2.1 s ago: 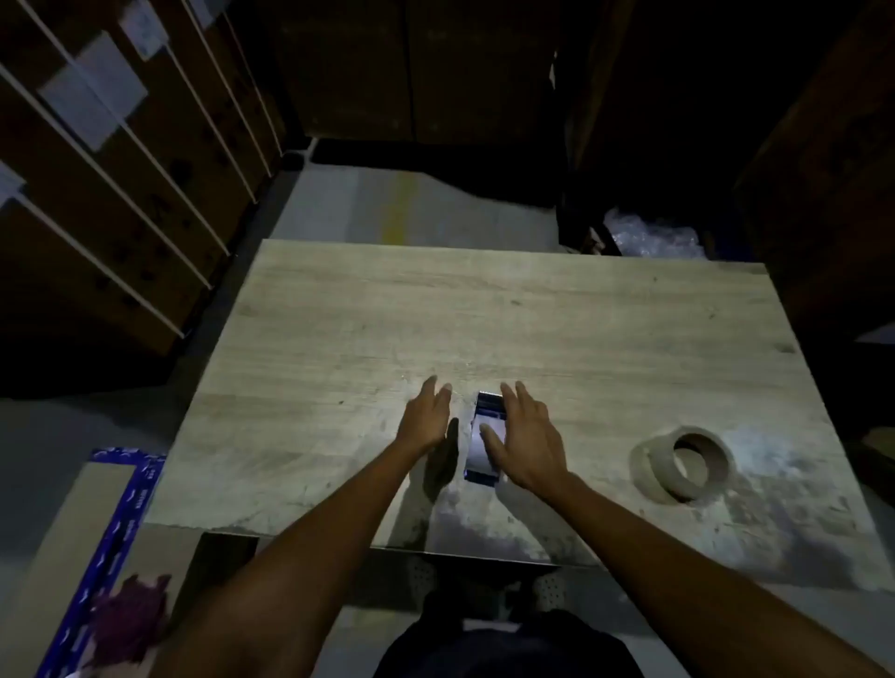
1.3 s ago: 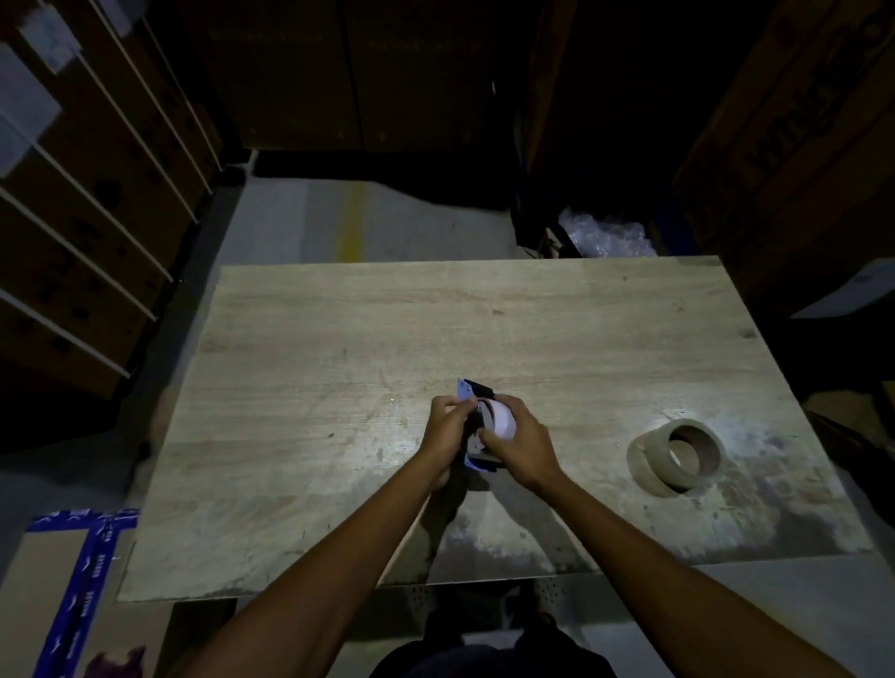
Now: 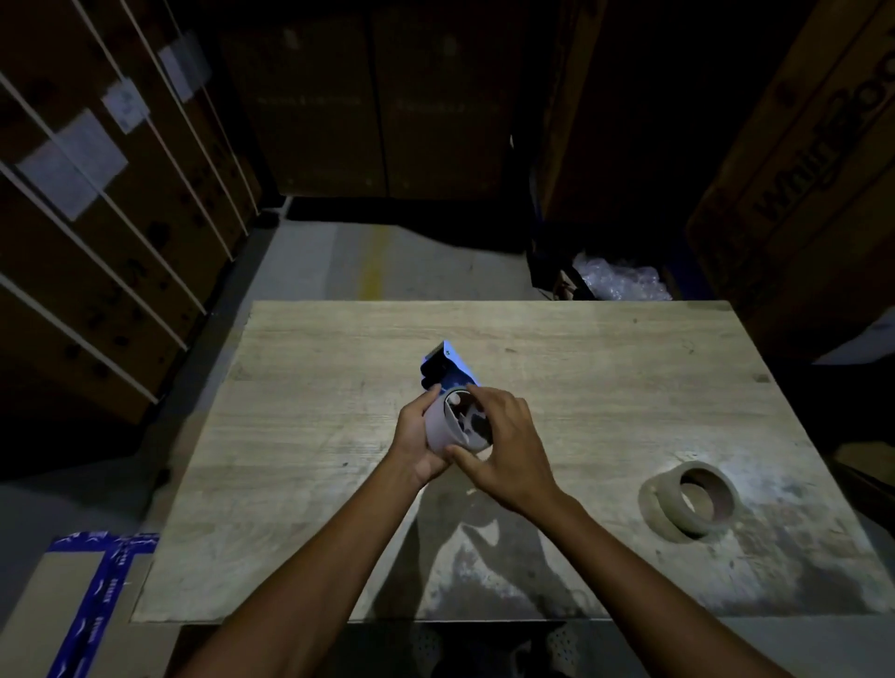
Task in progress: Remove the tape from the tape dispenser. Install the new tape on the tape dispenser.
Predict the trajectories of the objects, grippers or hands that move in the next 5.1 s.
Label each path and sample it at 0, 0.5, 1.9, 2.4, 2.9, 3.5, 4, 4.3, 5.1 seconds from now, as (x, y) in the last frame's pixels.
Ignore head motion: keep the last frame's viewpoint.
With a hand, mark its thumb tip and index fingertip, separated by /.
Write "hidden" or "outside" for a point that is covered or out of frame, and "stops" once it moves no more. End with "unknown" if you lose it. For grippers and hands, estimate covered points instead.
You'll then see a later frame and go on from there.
blue tape dispenser: (450, 387) (447, 394) (551, 431) (551, 442) (509, 459) (498, 459) (497, 452) (493, 444) (511, 403)
empty cardboard tape core: (459, 422) (454, 434) (634, 426) (668, 426) stops
full roll of clear tape: (698, 500) (698, 500) (698, 500) (698, 500) (664, 498) (550, 468) (537, 448) (522, 444) (495, 421)
left hand: (440, 387)/(473, 394) (421, 381)/(469, 390) (550, 407)/(554, 421) (546, 417)/(539, 431) (504, 432)/(488, 445) (502, 503)/(487, 440) (501, 469)/(488, 446) (497, 462)/(490, 424) (473, 445)/(486, 399)
right hand: (449, 444)/(468, 386) (454, 464)/(453, 388) (622, 442)/(638, 401) (670, 433)/(690, 414) (645, 518)/(666, 460) (538, 463)/(563, 437) (536, 436)/(532, 428) (518, 430)/(528, 416) (483, 435)/(514, 381)

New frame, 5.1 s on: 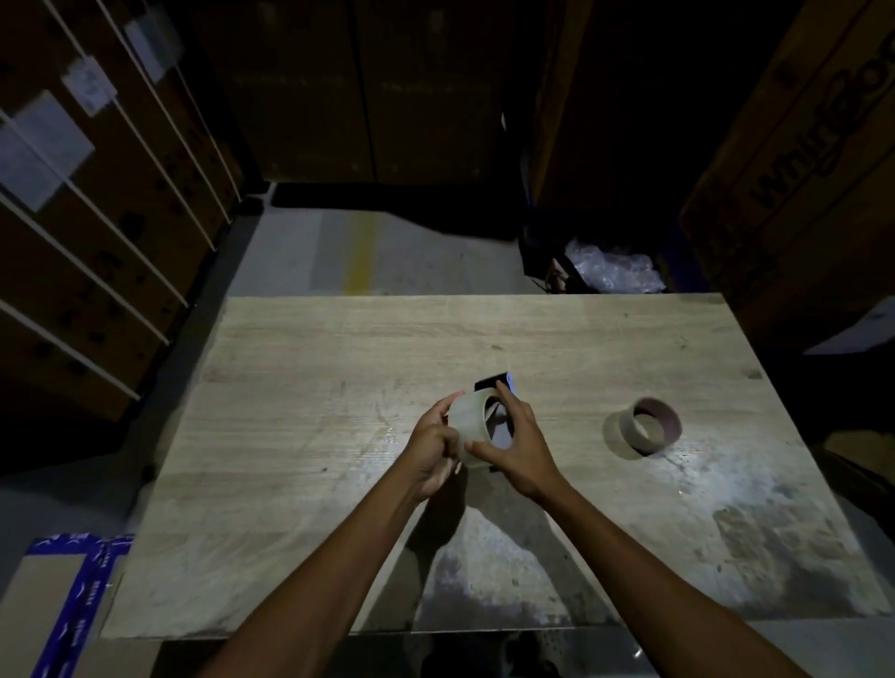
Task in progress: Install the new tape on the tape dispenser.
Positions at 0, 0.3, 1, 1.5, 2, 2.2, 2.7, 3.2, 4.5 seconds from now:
blue tape dispenser: (492, 410) (491, 431) (491, 464) (493, 462) (492, 458) stops
full roll of clear tape: (477, 428) (478, 443) (494, 484) (497, 484) (494, 490) (493, 492) (494, 492) (492, 496) (479, 497)
left hand: (454, 453)/(468, 403) (456, 462)/(465, 419) (477, 476)/(482, 450) (476, 460)/(483, 452) (484, 456)/(494, 445) (509, 471)/(503, 450) (486, 446)/(494, 454) (495, 460)/(497, 450) (482, 445)/(489, 461)
right hand: (464, 444)/(497, 384) (472, 448)/(499, 396) (490, 469)/(492, 452) (499, 480)/(500, 470) (503, 451)/(501, 453) (509, 450)/(509, 457) (505, 442)/(505, 451) (505, 451)/(503, 462) (496, 459)/(490, 461)

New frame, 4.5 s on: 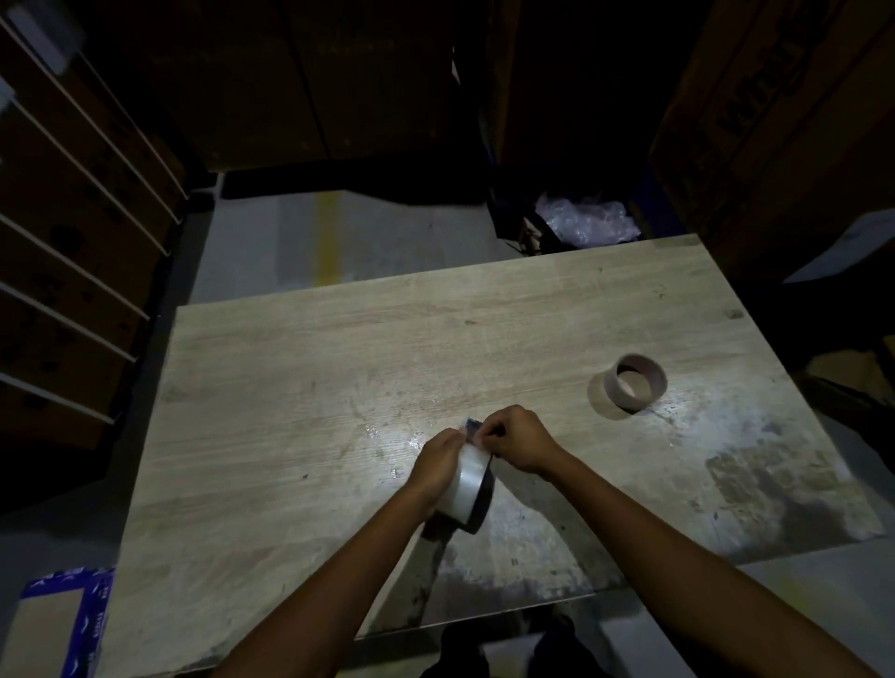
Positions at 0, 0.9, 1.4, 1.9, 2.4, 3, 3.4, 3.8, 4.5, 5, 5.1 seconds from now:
blue tape dispenser: (471, 439) (461, 430) (436, 427) (414, 420) (414, 419) (405, 425) (402, 425) (405, 428) (414, 426) stops
full roll of clear tape: (466, 484) (463, 466) (450, 471) (415, 476) (404, 478) (388, 488) (384, 490) (394, 489) (408, 489) (416, 494) (420, 494)
left hand: (463, 429)/(473, 445) (460, 416)/(477, 437) (433, 419)/(469, 422) (395, 416)/(448, 405) (420, 416)/(445, 422) (409, 422)/(434, 429) (406, 422)/(437, 419) (419, 421)/(445, 416) (411, 421)/(434, 357) (424, 413)/(434, 374) (430, 419)/(432, 380)
right hand: (479, 442)/(473, 445) (476, 421)/(470, 423) (459, 412)/(454, 415) (440, 377)/(438, 383) (431, 368)/(428, 375) (428, 381)/(429, 387) (427, 361)/(428, 368) (433, 381)/(420, 390) (423, 392)/(392, 403) (419, 398)/(400, 405) (420, 396)/(402, 405)

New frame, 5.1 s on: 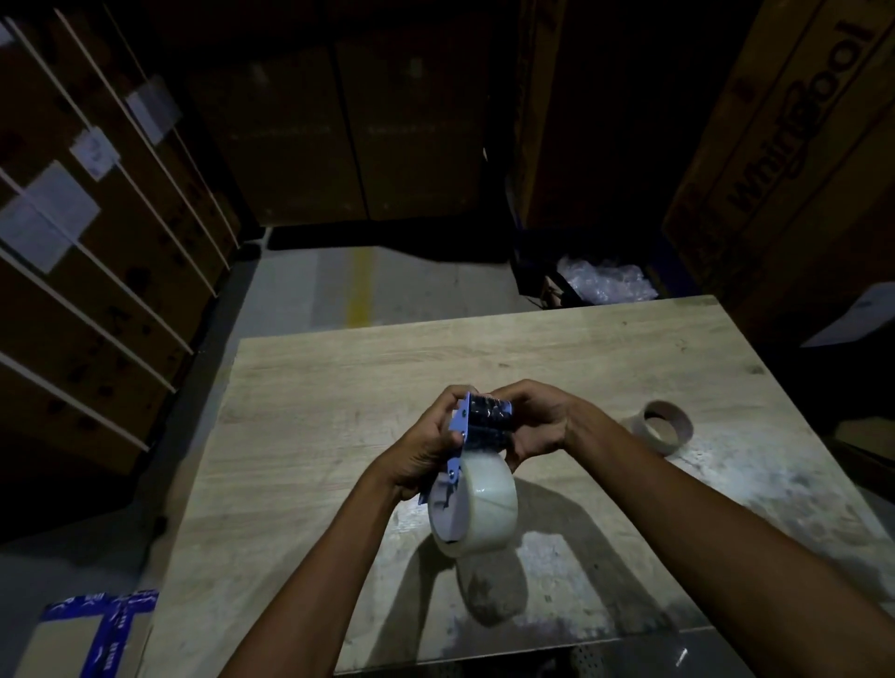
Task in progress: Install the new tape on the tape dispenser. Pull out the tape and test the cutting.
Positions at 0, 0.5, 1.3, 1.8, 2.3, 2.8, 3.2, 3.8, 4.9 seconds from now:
blue tape dispenser: (470, 443) (494, 473) (614, 480) (632, 477) (551, 450) (572, 526) (631, 568) (736, 598) (787, 645)
full roll of clear tape: (474, 505) (483, 522) (611, 530) (628, 524) (573, 487) (593, 553) (671, 598) (765, 636) (812, 669)
left hand: (488, 434)/(483, 406) (513, 469)/(506, 446) (635, 482)/(621, 428) (658, 477)/(630, 444) (552, 421)/(527, 437) (545, 487)/(550, 509) (598, 549)/(608, 564) (684, 566)/(690, 576) (699, 612)/(720, 615)
right hand: (476, 416)/(455, 427) (520, 429)/(531, 407) (624, 445)/(624, 419) (625, 416)/(619, 409) (585, 523)/(568, 460) (575, 572)/(584, 552) (673, 620)/(665, 577) (766, 621)/(746, 616) (778, 659)/(806, 623)

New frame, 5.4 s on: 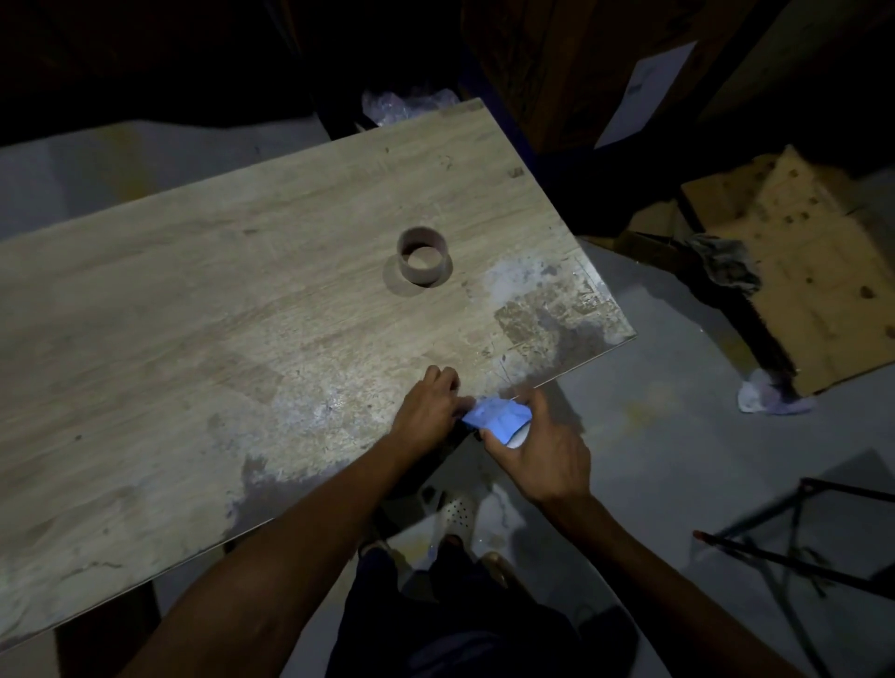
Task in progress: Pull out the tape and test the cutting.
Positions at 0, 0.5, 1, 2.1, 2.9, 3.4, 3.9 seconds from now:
blue tape dispenser: (498, 418) (491, 408) (465, 410) (486, 388) (274, 323) (266, 318) (278, 320)
full roll of clear tape: (513, 432) (503, 425) (494, 419) (516, 407) (306, 331) (295, 327) (309, 326)
left hand: (469, 416)/(464, 412) (456, 430)/(470, 400) (453, 437)/(452, 419) (440, 364)/(438, 336) (239, 326)/(241, 327) (233, 313)/(242, 319) (245, 317)/(251, 318)
right hand: (482, 425)/(526, 393) (471, 410)/(500, 380) (441, 367)/(471, 343) (493, 359)/(519, 384) (297, 287)/(289, 315) (280, 280)/(287, 314) (296, 278)/(332, 302)

